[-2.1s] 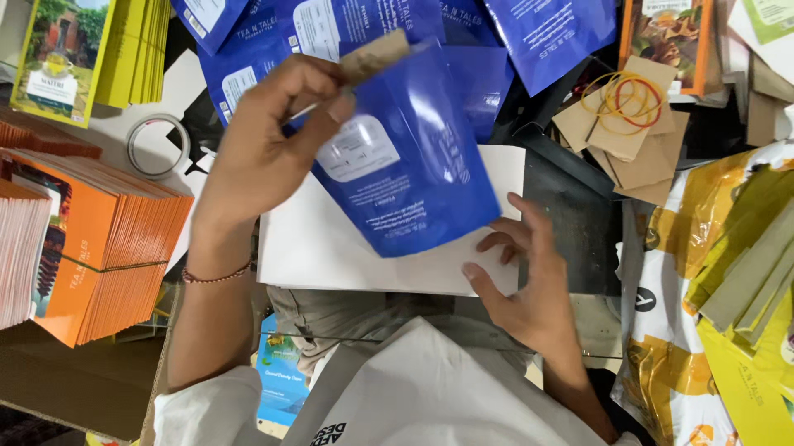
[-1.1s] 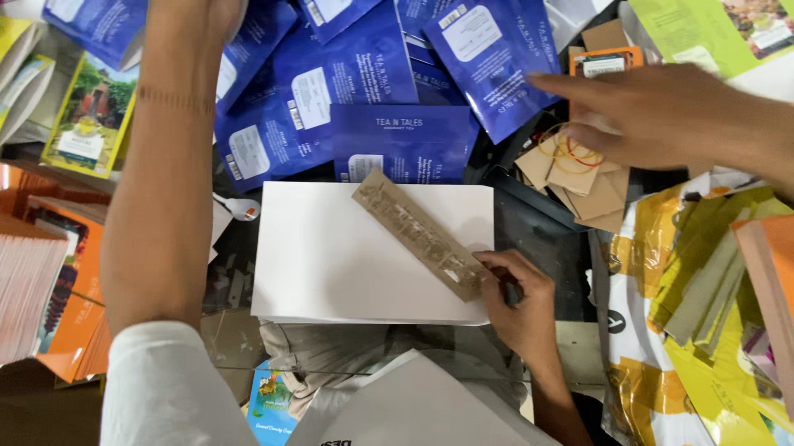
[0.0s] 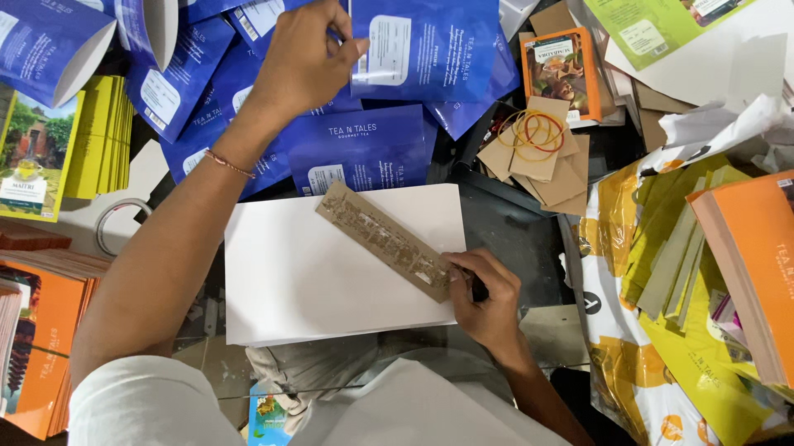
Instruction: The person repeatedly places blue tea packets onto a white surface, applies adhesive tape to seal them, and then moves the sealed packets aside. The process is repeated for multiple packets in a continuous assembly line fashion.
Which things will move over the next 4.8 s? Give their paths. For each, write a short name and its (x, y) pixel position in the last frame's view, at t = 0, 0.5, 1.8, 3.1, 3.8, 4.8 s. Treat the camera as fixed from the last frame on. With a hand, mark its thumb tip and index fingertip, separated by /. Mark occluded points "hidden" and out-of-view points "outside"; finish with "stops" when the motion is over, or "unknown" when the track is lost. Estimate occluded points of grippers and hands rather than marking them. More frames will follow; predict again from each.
blue tea pouch: (424, 50) (412, 74) stops
blue and white tea pouch sheet: (341, 266) (341, 266) (341, 266) (328, 247) (334, 248) (339, 243)
left hand: (365, 42)/(349, 46) (343, 134)/(326, 130) (384, 272)/(372, 221) (386, 267)/(373, 217) (387, 267)/(374, 218) (393, 269)/(379, 219)
right hand: (456, 269)/(446, 257) (451, 274)/(446, 264) (452, 262)/(472, 223) (447, 255)/(463, 217) (455, 246)/(462, 225) (454, 247)/(470, 273)

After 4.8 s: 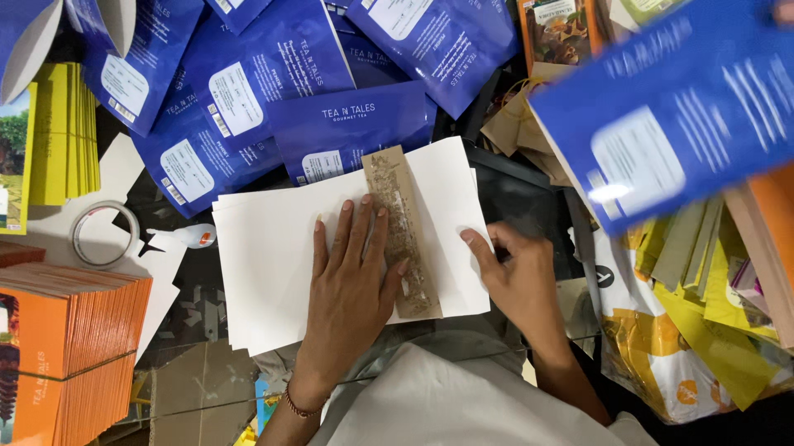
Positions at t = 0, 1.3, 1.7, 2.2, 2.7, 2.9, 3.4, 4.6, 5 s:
brown cardboard strip: (402, 233) (403, 237) (402, 236) (387, 236) (394, 236) (373, 235) (369, 248) (363, 253) (363, 253)
blue and white tea pouch sheet: (354, 245) (347, 255) (344, 251) (334, 256) (326, 258) (327, 255) (324, 257) (308, 261) (314, 259)
small white glue bottle: (190, 235) (190, 235) (190, 235) (190, 235) (190, 235) (190, 235) (190, 235) (190, 235) (146, 243)
left hand: (403, 262)/(384, 210) (399, 259)/(382, 208) (396, 260)/(385, 212) (393, 257)/(386, 213) (407, 263)/(397, 215) (391, 261)/(375, 214) (360, 270)/(351, 227) (171, 269)/(115, 251) (166, 247)/(157, 228)
right hand: (465, 234)/(482, 259) (475, 238)/(454, 177) (475, 248)/(455, 178) (408, 256)/(390, 208) (414, 246)/(402, 193) (406, 248)/(396, 195) (386, 274)/(387, 222) (382, 270)/(372, 218) (387, 278)/(379, 236)

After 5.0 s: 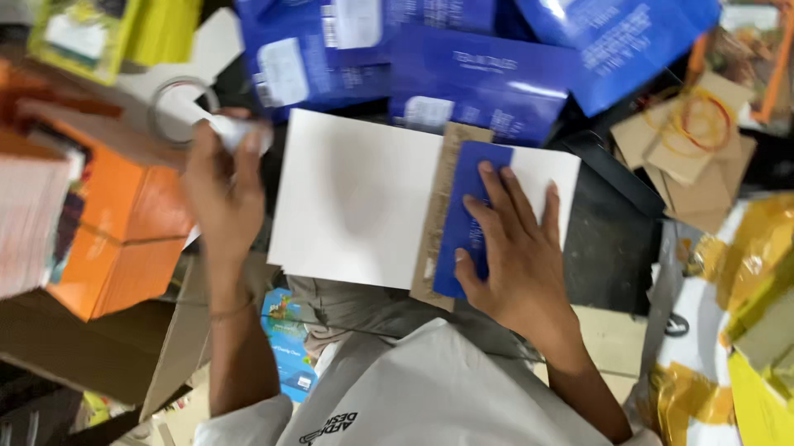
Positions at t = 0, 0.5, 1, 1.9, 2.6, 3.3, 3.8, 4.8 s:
blue and white tea pouch sheet: (395, 204) (398, 201) (397, 201) (411, 212) (396, 203) (378, 209) (386, 206) (444, 216)
small white glue bottle: (238, 131) (379, 256) (390, 237) (402, 184) (295, 235) (257, 134) (266, 138) (266, 138)
left hand: (256, 142)/(253, 119) (403, 268)/(394, 244) (412, 253)/(404, 229) (428, 191)/(415, 178) (316, 234)/(323, 212) (263, 149)/(255, 141) (289, 204)/(271, 201) (446, 219)/(454, 167)
right hand: (462, 248)/(468, 203) (461, 261)/(468, 201) (458, 261)/(474, 211) (456, 262)/(474, 216) (459, 258)/(472, 211) (454, 263)/(468, 212) (457, 262)/(471, 214) (461, 263)/(479, 220)

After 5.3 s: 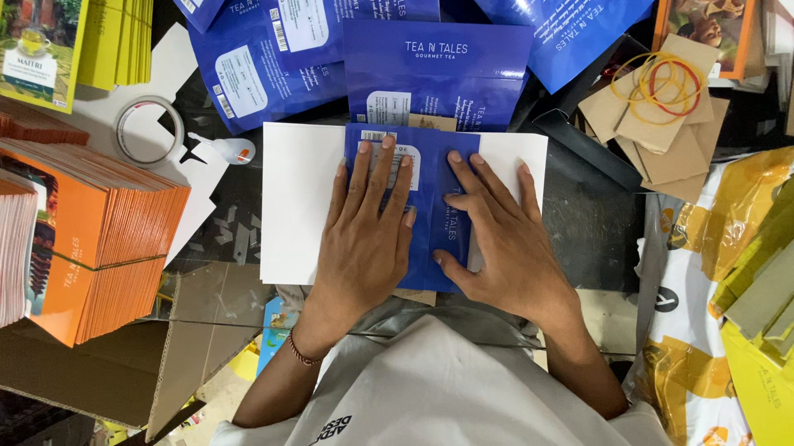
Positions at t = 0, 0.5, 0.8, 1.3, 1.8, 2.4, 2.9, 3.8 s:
left hand: (412, 208)/(411, 157) (413, 211)/(421, 163) (414, 208)/(423, 162) (422, 184)/(434, 137) (416, 249)/(427, 212) (410, 303)/(421, 267) (414, 279)/(421, 245) (403, 298)/(385, 224)

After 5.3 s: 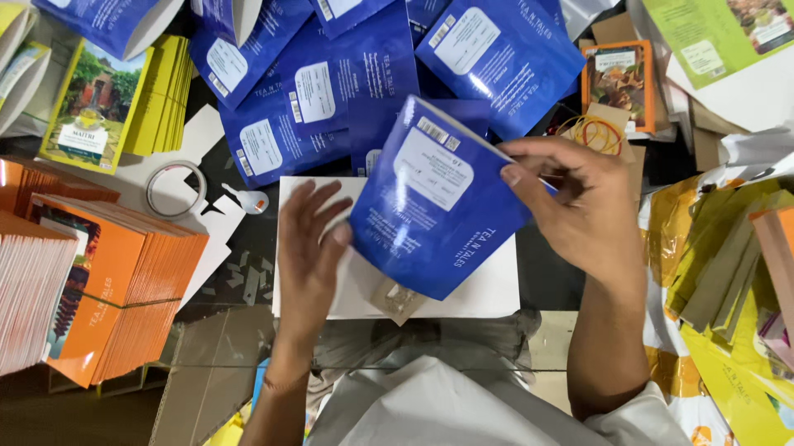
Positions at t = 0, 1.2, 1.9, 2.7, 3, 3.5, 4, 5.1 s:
brown cardboard strip: (399, 299) (392, 223) (388, 218) (417, 228) (423, 241) (426, 234) (421, 237) (420, 229)
blue and white tea pouch sheet: (440, 198) (546, 48) outside hidden hidden hidden hidden hidden
blue and white tea pouch sheet: (397, 254) (397, 254) (397, 254) (397, 254) (395, 246) (402, 242) (393, 242) (377, 243)
left hand: (348, 232)/(318, 187) (386, 279)/(332, 210) (382, 274)/(332, 207) (405, 288)/(383, 232) (414, 281)/(403, 248) (424, 263)/(419, 233) (399, 263)/(416, 233) (418, 256)/(416, 227)
right hand: (507, 170)/(505, 148) (674, 35)/(681, 18) outside (536, 215)/(534, 217) (487, 281)/(530, 289) (511, 275)/(528, 305) (503, 256)/(484, 204) (448, 263)/(437, 222)

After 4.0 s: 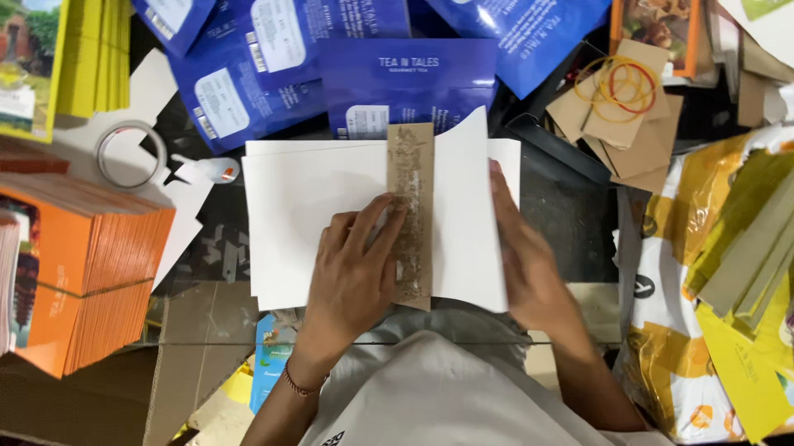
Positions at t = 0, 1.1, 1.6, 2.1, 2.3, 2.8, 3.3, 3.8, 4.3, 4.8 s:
blue and white tea pouch sheet: (378, 221) (361, 220) (363, 214) (355, 219) stops
small white glue bottle: (216, 170) (216, 170) (216, 170) (227, 175) (220, 165) (173, 187) (356, 269) (356, 271) (357, 260) (357, 257)
left hand: (386, 245)/(405, 211) (407, 237)/(405, 204) (266, 212)/(229, 183) (196, 168)/(185, 177) (235, 152)/(213, 193) (193, 176)/(174, 182) (377, 273)/(363, 262) (378, 272)/(365, 264) (378, 264)/(365, 253) (381, 261)/(367, 251)
right hand: (504, 244)/(485, 182) (441, 245)/(429, 197) (439, 249)/(427, 202) (442, 253)/(432, 212) stops

